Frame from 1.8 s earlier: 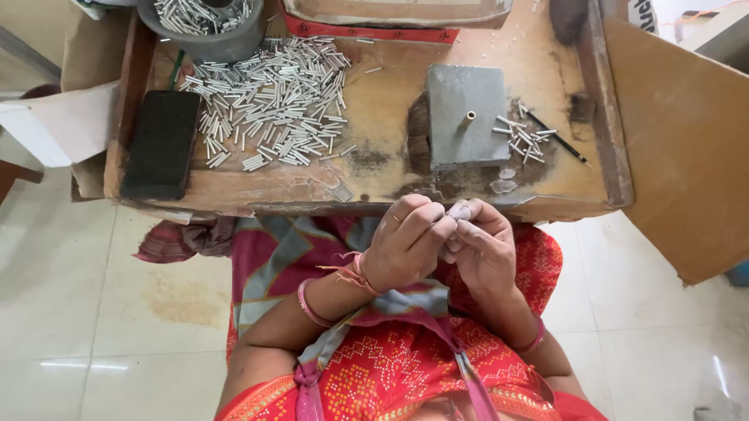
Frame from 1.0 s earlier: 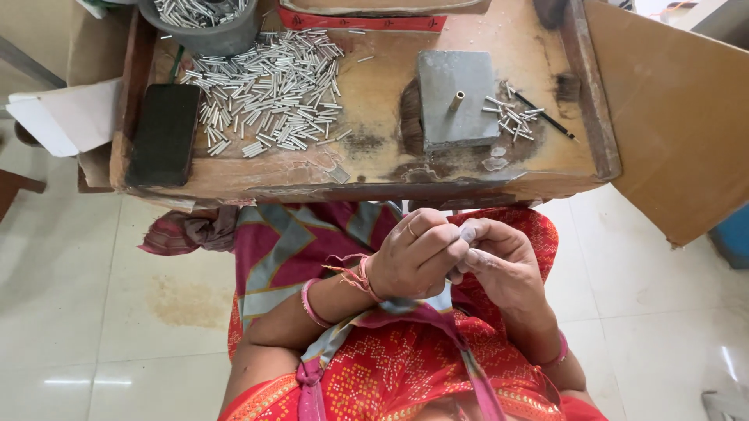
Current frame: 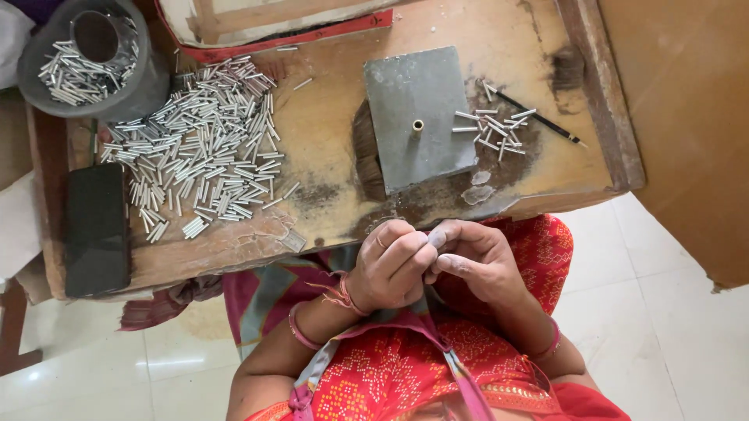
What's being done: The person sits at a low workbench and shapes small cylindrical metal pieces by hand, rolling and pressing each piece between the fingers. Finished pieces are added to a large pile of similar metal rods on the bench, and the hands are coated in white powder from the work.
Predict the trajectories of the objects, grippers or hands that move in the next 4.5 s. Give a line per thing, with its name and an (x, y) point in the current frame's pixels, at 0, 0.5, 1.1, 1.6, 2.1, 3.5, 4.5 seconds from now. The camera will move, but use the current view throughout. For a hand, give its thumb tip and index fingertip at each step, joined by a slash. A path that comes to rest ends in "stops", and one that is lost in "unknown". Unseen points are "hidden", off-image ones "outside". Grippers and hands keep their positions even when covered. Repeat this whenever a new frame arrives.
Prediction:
left hand: (430, 263)/(431, 244) (423, 253)/(434, 251) (436, 256)/(426, 254) (434, 259)/(424, 258) (430, 251)/(421, 248) (436, 230)/(428, 236) (378, 126)/(369, 114)
right hand: (444, 257)/(439, 244) (464, 256)/(462, 250) (458, 254)/(456, 248) (456, 256)/(454, 248) (447, 250)/(443, 248) (439, 232)/(446, 233) (407, 207)/(407, 204)

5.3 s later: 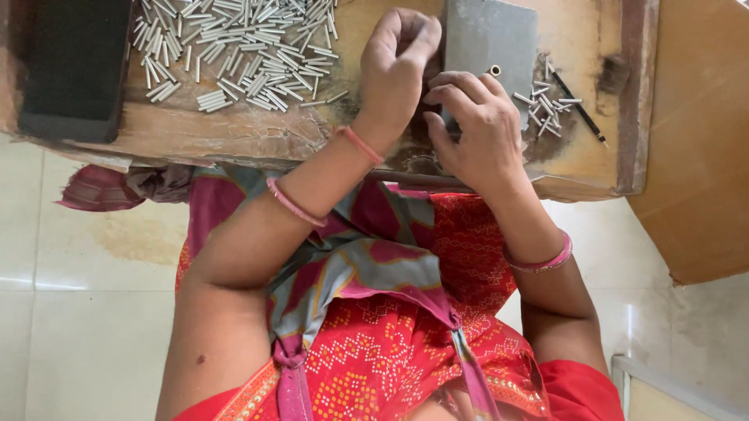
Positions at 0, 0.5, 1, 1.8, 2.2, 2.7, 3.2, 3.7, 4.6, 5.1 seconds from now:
small silver metal tube: (337, 96) (337, 96) (337, 96) (337, 96) (337, 96) hidden hidden hidden (469, 182) (466, 178)
tuft of brown bristles: hidden hidden (458, 151) (448, 146) (422, 143) (441, 173) (443, 155) hidden hidden hidden
left hand: (431, 22)/(427, 37) (421, 121)/(422, 105) (457, 164)/(471, 145) (431, 144)/(429, 140) (410, 142)/(401, 144) (377, 133)/(381, 122) (415, 148)/(432, 134) (457, 177)/(468, 159) (465, 189)/(457, 184) (462, 188)/(455, 182)
right hand: (431, 115)/(431, 101) (438, 117)/(440, 108) (472, 160)/(466, 154) (479, 156)/(485, 153) (428, 150)/(431, 120) (453, 175)/(453, 171) (455, 158)/(458, 151) (480, 164)/(476, 160) (494, 187)/(495, 182) (476, 189)/(482, 179)

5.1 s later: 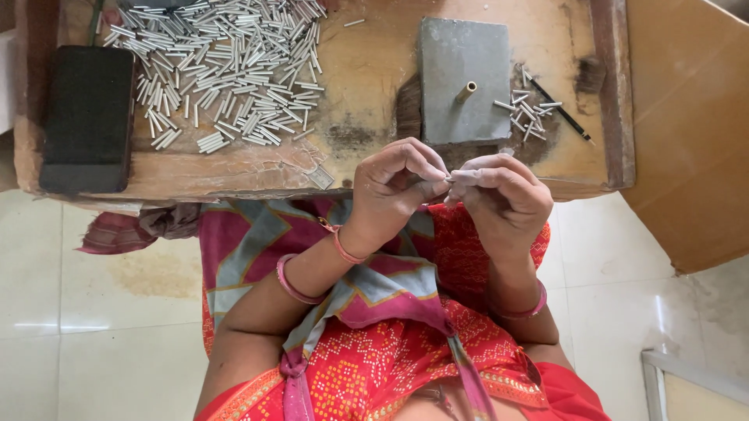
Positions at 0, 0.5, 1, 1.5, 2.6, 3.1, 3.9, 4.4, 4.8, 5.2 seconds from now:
small silver metal tube: (449, 178) (459, 187) (470, 183) (499, 105) (496, 86) stops
tuft of brown bristles: hidden hidden hidden hidden hidden hidden (441, 140) (386, 109) (398, 134) (425, 158)
left hand: (445, 187)/(436, 181) (449, 189)/(443, 188) (465, 187)/(454, 185) (435, 93)/(432, 82) (406, 59)/(401, 58) (401, 100)/(399, 91) (432, 140)/(433, 137) (372, 107)/(366, 109) (397, 136)/(392, 138) (344, 127)/(343, 122)
right hand: (457, 186)/(460, 176) (462, 192)/(476, 174) (474, 180)/(485, 183) (506, 108)/(515, 112) (414, 102)/(412, 81) (420, 90)/(421, 80) (448, 143)/(453, 135) (423, 116)/(422, 102) (408, 146)/(412, 128) (436, 156)/(443, 151)

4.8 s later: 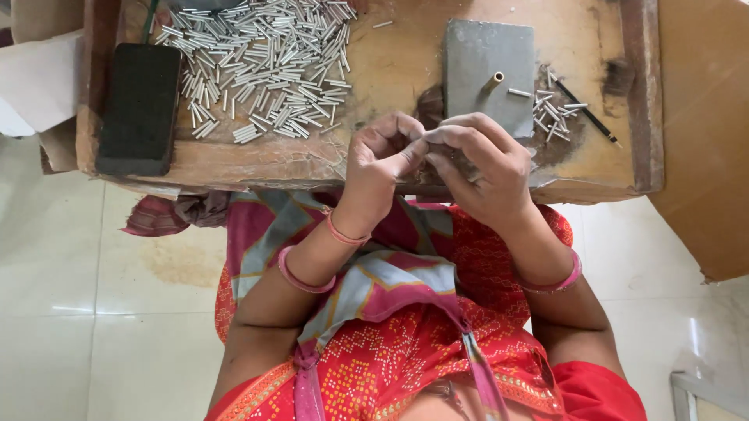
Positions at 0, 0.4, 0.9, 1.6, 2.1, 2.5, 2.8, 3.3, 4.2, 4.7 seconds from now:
small silver metal tube: (330, 127) hidden hidden hidden (489, 182) (490, 189) (489, 190) (497, 196) (498, 204) (494, 204)
tuft of brown bristles: (424, 140) (449, 165) (455, 160) hidden hidden hidden hidden hidden hidden hidden
left hand: (422, 142)/(418, 144) (371, 131)/(370, 127) (384, 149)/(396, 132) (466, 183)/(478, 165) (472, 193)/(480, 182) (476, 193)/(468, 187) (476, 195)/(468, 189) (485, 201)/(476, 193) (484, 206)/(474, 200) (480, 208)/(472, 200)
right hand: (432, 152)/(438, 134) (460, 164)/(467, 158) (465, 158)/(471, 153) (488, 172)/(482, 169) (508, 195)/(507, 186) (500, 195)/(502, 188) (499, 197)/(498, 192) (508, 203)/(509, 196) (511, 206)/(507, 199) (506, 208)/(507, 201)

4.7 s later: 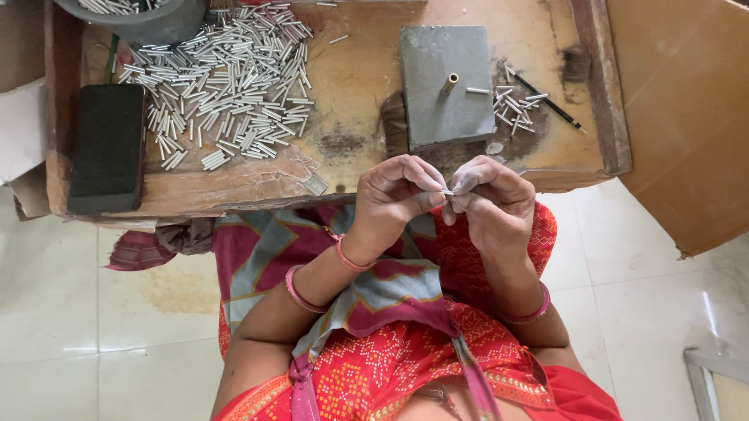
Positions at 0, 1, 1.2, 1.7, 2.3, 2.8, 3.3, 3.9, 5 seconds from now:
small silver metal tube: (447, 193) (447, 188) (450, 187) (454, 187) (466, 169) hidden hidden hidden hidden
left hand: (441, 199)/(431, 193) (439, 188)/(433, 187) (439, 185)/(433, 192) (447, 188)/(433, 187) (465, 174)/(448, 172) (406, 100)/(400, 84) (363, 57)/(368, 69) (382, 114)/(381, 109) (407, 160)/(407, 155)
right hand: (466, 196)/(464, 188) (461, 190)/(462, 182) (452, 192)/(463, 170) (457, 184)/(467, 182) (471, 165)/(474, 160) (495, 100)/(498, 88) (389, 114)/(387, 103) (413, 96)/(405, 88) (429, 153)/(433, 148)

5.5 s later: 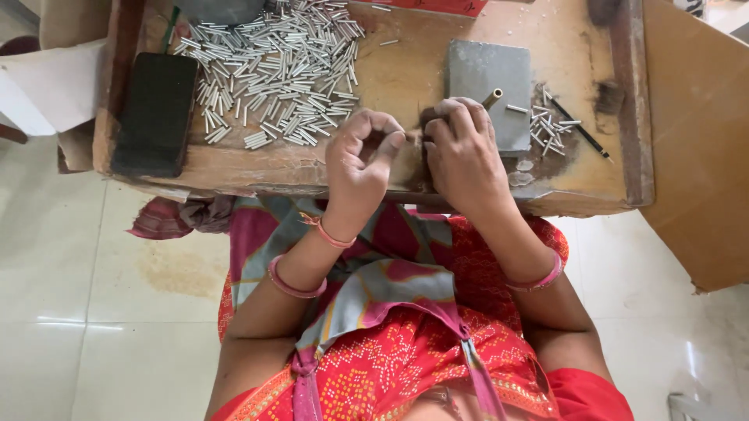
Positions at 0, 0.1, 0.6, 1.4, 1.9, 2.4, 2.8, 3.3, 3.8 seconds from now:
tuft of brown bristles: (411, 137) (420, 141) (440, 166) (471, 162) hidden hidden hidden hidden hidden
left hand: (396, 134)/(391, 134) (406, 140)/(403, 143) (402, 137)/(401, 130) (457, 163)/(467, 157) (465, 195)/(478, 174) (477, 202)/(486, 193) (480, 202)/(472, 193) (475, 196)/(469, 191) (481, 194)/(475, 195)
right hand: (430, 148)/(428, 122) (426, 160)/(429, 128) (451, 166)/(453, 159) (486, 162)/(480, 164) (486, 179)/(479, 176) (506, 204)/(507, 196) (506, 206)/(506, 198) (494, 201)/(498, 193) (504, 202)/(507, 194)

